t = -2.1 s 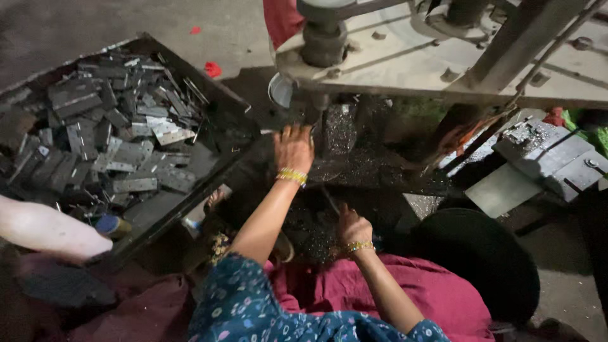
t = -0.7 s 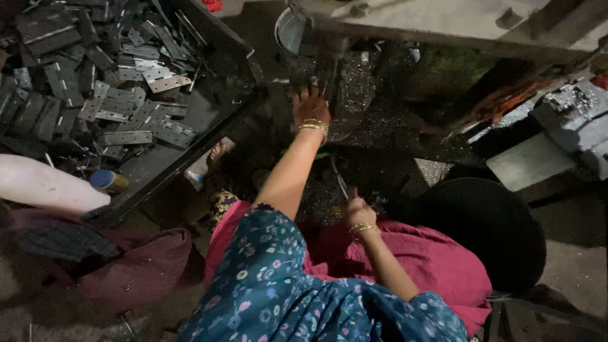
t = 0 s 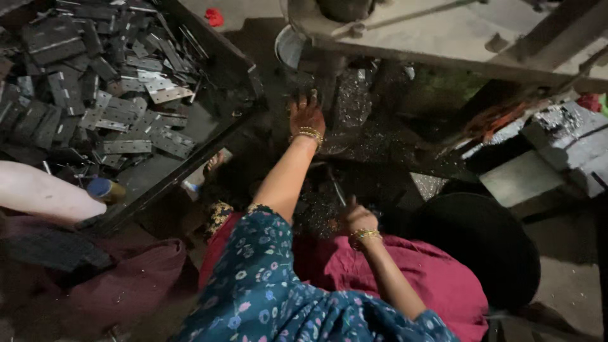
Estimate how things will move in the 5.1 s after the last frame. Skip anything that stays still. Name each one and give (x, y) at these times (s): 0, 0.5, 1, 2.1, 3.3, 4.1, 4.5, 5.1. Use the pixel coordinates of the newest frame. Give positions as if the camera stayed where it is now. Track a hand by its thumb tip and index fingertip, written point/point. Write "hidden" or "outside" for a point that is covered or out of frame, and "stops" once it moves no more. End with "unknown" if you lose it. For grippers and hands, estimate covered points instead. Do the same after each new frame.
metal machine lever: (337, 189) (341, 193) (352, 178) (346, 185) (346, 180) (342, 187) stops
dark steel hinge: (205, 110) (205, 110) (180, 124) (250, 108) (302, 105) (301, 105) (299, 108) (300, 97)
left hand: (319, 112)/(319, 98) (326, 106)/(325, 89) (207, 128)/(204, 125) (264, 107)/(266, 101) (325, 118)/(323, 109) (319, 119)/(320, 111) (320, 115)/(323, 101) (325, 110)/(328, 97)
right hand: (344, 203)/(350, 210) (352, 217)/(354, 215) (356, 191)/(361, 173) (359, 202)/(359, 183) (361, 202)/(363, 182) (353, 205)/(357, 196) (350, 214)/(355, 205) (350, 209)/(355, 206)

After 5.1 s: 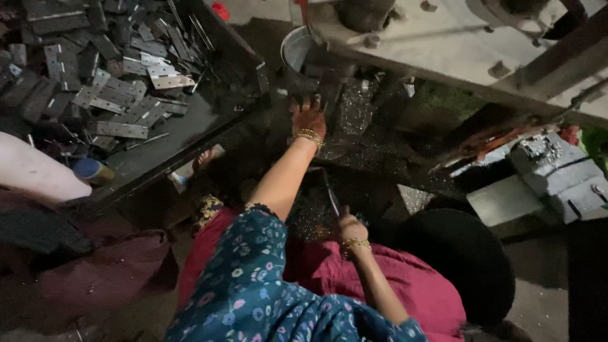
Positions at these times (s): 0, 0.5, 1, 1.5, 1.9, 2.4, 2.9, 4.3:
metal machine lever: (332, 196) (333, 198) (332, 186) (332, 186) (333, 188) (333, 188) (333, 190) (346, 185)
dark steel hinge: (306, 99) (312, 94) (309, 126) (306, 110) (309, 106) (307, 104) (308, 102) hidden
left hand: (324, 115)/(328, 103) (328, 111)/(326, 103) (314, 142)/(314, 129) (322, 130)/(318, 116) (327, 123)/(323, 105) (321, 123)/(319, 113) (319, 117)/(320, 107) (218, 122)/(210, 112)
right hand: (338, 215)/(344, 212) (342, 228)/(349, 207) (342, 203)/(344, 198) (344, 207)/(346, 196) (342, 212)/(349, 195) (342, 209)/(348, 198) (343, 212)/(349, 200) (349, 193)/(348, 180)

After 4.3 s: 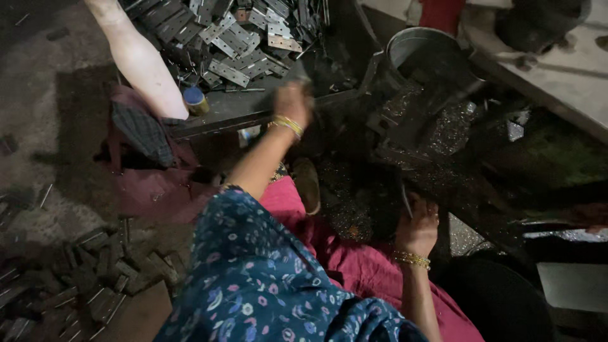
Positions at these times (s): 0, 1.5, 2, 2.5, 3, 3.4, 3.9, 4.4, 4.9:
metal machine lever: (407, 199) (417, 169) (417, 178) (394, 202) (393, 202) (397, 202) (397, 200) (398, 198) (393, 194)
dark steel hinge: (297, 76) (265, 77) (396, 113) (401, 113) (403, 106) (405, 99) (407, 97) (406, 104) (423, 95)
left hand: (306, 95)/(302, 83) (274, 93)/(276, 95) (402, 130)/(405, 117) (406, 136)/(405, 129) (412, 126)/(414, 114) (415, 124)/(417, 111) (422, 114)/(424, 98) (419, 130)/(422, 112) (427, 119)/(436, 105)
right hand: (407, 209)/(412, 196) (423, 172)/(434, 170) (413, 186)/(428, 182) (391, 218)/(407, 210) (390, 222)/(397, 216) (393, 221)/(406, 214) (396, 222)/(407, 214) (396, 221)/(408, 215) (394, 215)/(404, 205)

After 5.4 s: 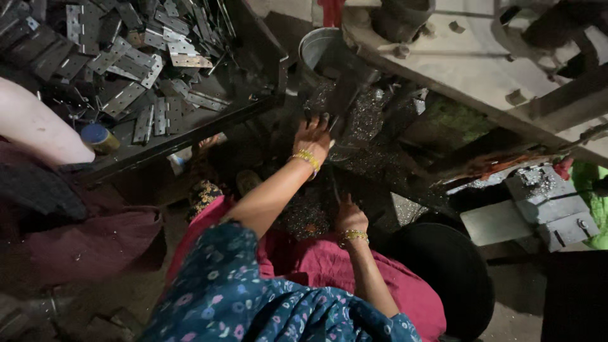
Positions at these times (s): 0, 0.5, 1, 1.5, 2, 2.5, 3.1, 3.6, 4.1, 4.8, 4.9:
metal machine lever: (335, 190) (332, 198) (333, 196) (333, 197) (333, 200) (343, 179) (330, 177) (324, 175) (319, 180) stops
dark steel hinge: (316, 116) (320, 109) (321, 105) (324, 101) (326, 95) hidden hidden hidden hidden hidden hidden
dark steel hinge: (206, 101) (206, 101) (206, 101) (206, 101) (206, 101) (208, 98) (210, 94) (200, 95) (185, 102) (189, 106) (191, 108)
left hand: (331, 142)/(328, 126) (336, 133)/(336, 113) (332, 124)/(333, 112) (339, 117)/(339, 101) (343, 112)/(342, 96) (226, 98)/(227, 100) (205, 109)/(198, 99) (198, 109)/(195, 104) (180, 104)/(174, 102) (186, 105)/(181, 97) (186, 105)/(181, 97)
right hand: (341, 207)/(347, 197) (329, 217)/(339, 209) (331, 217)/(341, 204) (331, 213)/(339, 208) (329, 226)/(332, 217) (345, 185)/(355, 182) (334, 187)/(340, 184) (324, 188)/(333, 183) (322, 201)/(332, 188) (323, 202)/(326, 194) (324, 203)/(327, 194)

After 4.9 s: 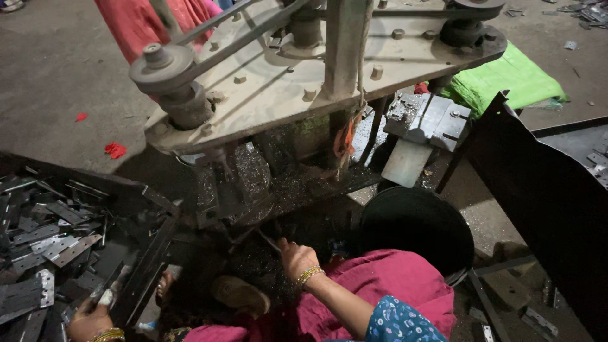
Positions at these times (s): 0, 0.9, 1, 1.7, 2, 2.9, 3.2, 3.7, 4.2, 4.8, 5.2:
metal machine lever: (270, 241) (269, 243) (269, 243) (269, 243) (269, 243) (284, 243) (286, 237) (285, 232) (290, 243) (286, 233) (287, 238)
dark steel hinge: (112, 282) (111, 282) (112, 282) (113, 283) (114, 283) (107, 285) (189, 210) (226, 196) (221, 191) (221, 186) (218, 184)
left hand: (106, 284)/(96, 280) (107, 281)/(95, 281) (106, 281)/(95, 278) (111, 273)/(105, 274) (113, 269)/(107, 272) (112, 279)/(108, 278) (190, 214)/(183, 210) (250, 202)/(238, 191) (244, 197)/(236, 185) (240, 194)/(237, 179) (237, 193)/(237, 176)
right hand: (289, 254)/(285, 244) (287, 254)/(285, 245) (288, 255)/(284, 247) (289, 258)/(286, 245) (291, 259)/(287, 245) (295, 252)/(293, 251) (300, 248)/(298, 234) (305, 240)/(301, 230) (303, 262)/(304, 245) (300, 246)/(305, 233) (298, 253)/(305, 236)

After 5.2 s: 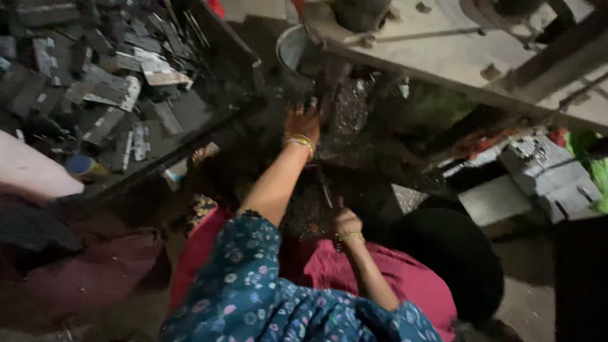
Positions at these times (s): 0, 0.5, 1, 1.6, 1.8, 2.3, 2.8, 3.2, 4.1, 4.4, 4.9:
metal machine lever: (325, 188) (326, 193) (326, 192) (328, 191) (327, 174) (327, 174) (330, 178) (328, 184) (326, 187) (324, 196) (326, 194)
dark steel hinge: (303, 102) (303, 96) (309, 93) (308, 95) (304, 114) (315, 89) (303, 118) (307, 107) stops
left hand: (313, 121)/(323, 105) (317, 117)/(317, 107) (323, 112)/(323, 104) (322, 127)/(322, 103) (324, 138)/(313, 116) (327, 109)/(324, 101) (321, 139)/(318, 118) (326, 125)/(320, 105) (317, 123)/(320, 102) (321, 132)/(320, 109) (318, 118)/(322, 106)
right hand: (327, 206)/(340, 197) (326, 212)/(336, 210) (334, 210)/(341, 198) (335, 206)/(344, 189) (335, 185)/(338, 179) (337, 184)/(339, 182) (340, 194)/(340, 186) (330, 203)/(341, 196) (333, 207)/(341, 195) (324, 216)/(336, 205) (332, 207)/(341, 203)

